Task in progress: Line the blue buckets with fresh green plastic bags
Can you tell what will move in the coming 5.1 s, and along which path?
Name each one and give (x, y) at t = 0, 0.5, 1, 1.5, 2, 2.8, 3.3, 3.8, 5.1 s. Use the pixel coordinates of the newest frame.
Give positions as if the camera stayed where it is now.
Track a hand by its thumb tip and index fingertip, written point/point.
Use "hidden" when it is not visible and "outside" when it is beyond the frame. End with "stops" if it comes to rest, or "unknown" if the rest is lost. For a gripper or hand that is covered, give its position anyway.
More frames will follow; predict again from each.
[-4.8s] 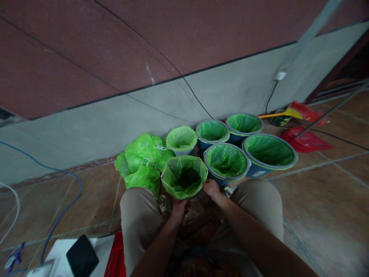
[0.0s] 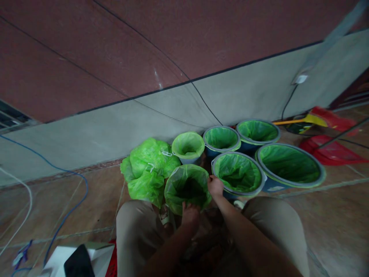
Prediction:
small bucket lined with a green plastic bag: (188, 189) (183, 183) (181, 183) (181, 184) (184, 184) (189, 187) (189, 187) (183, 190) (185, 189)
left hand: (197, 215)/(200, 214) (177, 204)/(179, 205) (197, 203)/(198, 201) (196, 203)/(196, 203) (193, 205)/(195, 207) (203, 213)/(203, 205) unknown
right hand: (210, 181)/(209, 178) (199, 189)/(205, 189) (207, 184)/(205, 184) (203, 183)/(204, 183) (202, 185)/(207, 187) (212, 183)/(213, 187) (211, 190)/(211, 190) (209, 182)/(209, 186) (206, 188)/(206, 186)

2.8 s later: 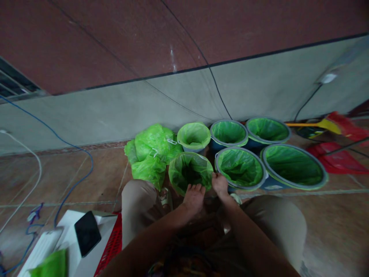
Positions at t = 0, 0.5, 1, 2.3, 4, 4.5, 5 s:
right hand: (214, 173)/(214, 177) (211, 180)/(212, 180) (211, 172)/(210, 176) (207, 177)/(207, 176) (206, 180)/(203, 178) (206, 190)/(199, 185) (202, 192)/(197, 188)

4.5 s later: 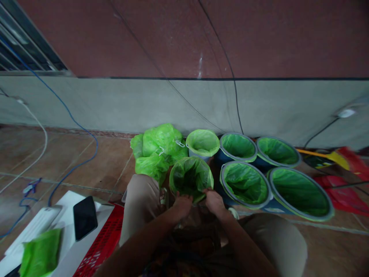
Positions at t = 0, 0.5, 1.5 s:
right hand: (209, 198)/(202, 192) (205, 199)/(199, 195) (197, 203)/(192, 202)

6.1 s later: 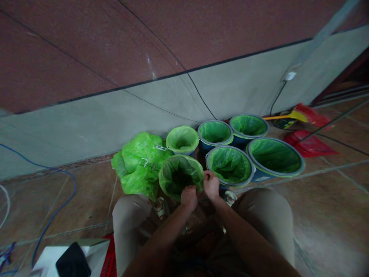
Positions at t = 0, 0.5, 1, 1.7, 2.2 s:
left hand: (197, 193)/(198, 190) (195, 193)/(197, 193) (193, 197)/(194, 196) (184, 201)/(186, 201) (198, 191)/(198, 193)
right hand: (207, 176)/(204, 174) (199, 174)/(198, 167) (200, 172)/(199, 169) (203, 182)/(201, 177) (209, 181)/(206, 178)

